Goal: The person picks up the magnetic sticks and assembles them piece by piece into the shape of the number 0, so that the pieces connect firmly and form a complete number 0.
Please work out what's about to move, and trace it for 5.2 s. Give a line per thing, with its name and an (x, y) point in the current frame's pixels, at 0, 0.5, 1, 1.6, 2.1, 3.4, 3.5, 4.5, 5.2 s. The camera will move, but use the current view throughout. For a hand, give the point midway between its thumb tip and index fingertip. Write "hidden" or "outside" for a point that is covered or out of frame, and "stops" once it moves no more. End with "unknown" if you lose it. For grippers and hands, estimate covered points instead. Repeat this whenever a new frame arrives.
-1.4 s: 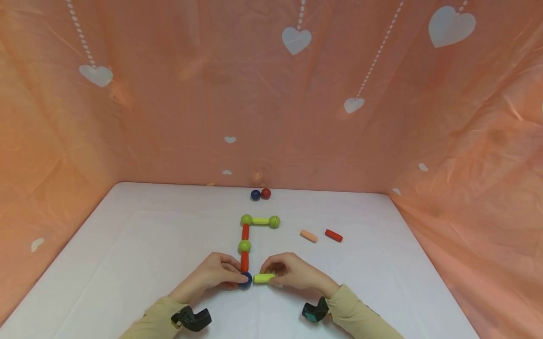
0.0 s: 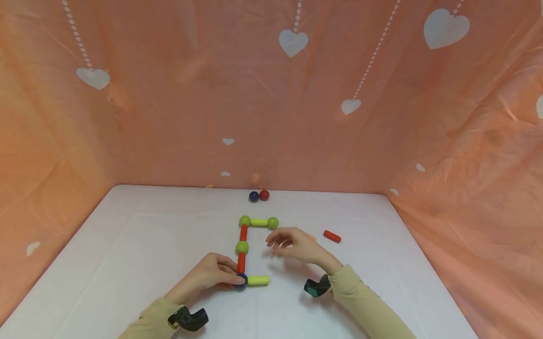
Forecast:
red magnetic ball: (264, 195) (264, 195) (264, 195) (264, 199) (268, 198) (281, 275) (280, 279) (276, 281) (276, 281)
right hand: (266, 247) (270, 198) (262, 194) (259, 202) (263, 200) (276, 278) (274, 281) (272, 282) (298, 232)

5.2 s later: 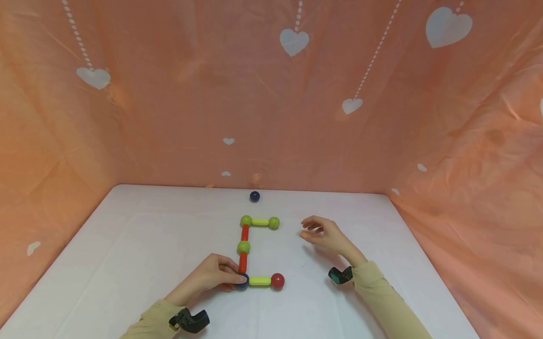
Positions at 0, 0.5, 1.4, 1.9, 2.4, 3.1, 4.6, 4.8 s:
peach magnetic stick: (307, 236) (306, 235) (285, 246) (277, 258) stops
right hand: (299, 231) (299, 235) (280, 242) (271, 255) (272, 258) (280, 253) (251, 197) (250, 201)

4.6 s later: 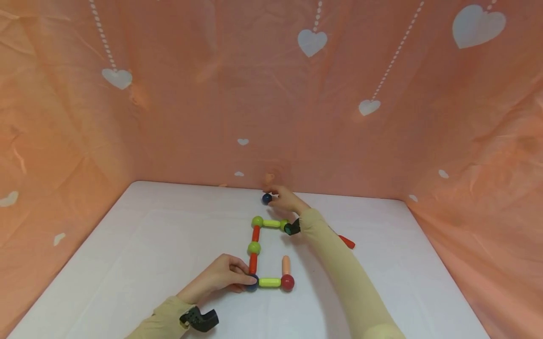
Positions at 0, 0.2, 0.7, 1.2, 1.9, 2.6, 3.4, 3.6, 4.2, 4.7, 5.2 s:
dark blue magnetic ball: (266, 199) (267, 202) (271, 199) (283, 215) (288, 245) stops
left hand: (250, 278) (250, 278) (249, 279) (250, 278) (252, 276) (282, 265) (280, 263) (282, 263) (281, 261) (277, 256) (250, 238)
right hand: (263, 198) (262, 202) (265, 201) (279, 216) (283, 244) (284, 246) (285, 244) (285, 245) stops

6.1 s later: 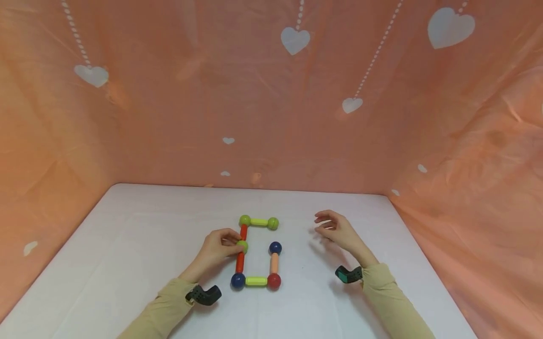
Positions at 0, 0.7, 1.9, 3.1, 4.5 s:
red magnetic stick: hidden (331, 235) (283, 229) (273, 234) (274, 235)
right hand: (312, 223) (324, 234) (280, 225) (270, 232) (272, 244)

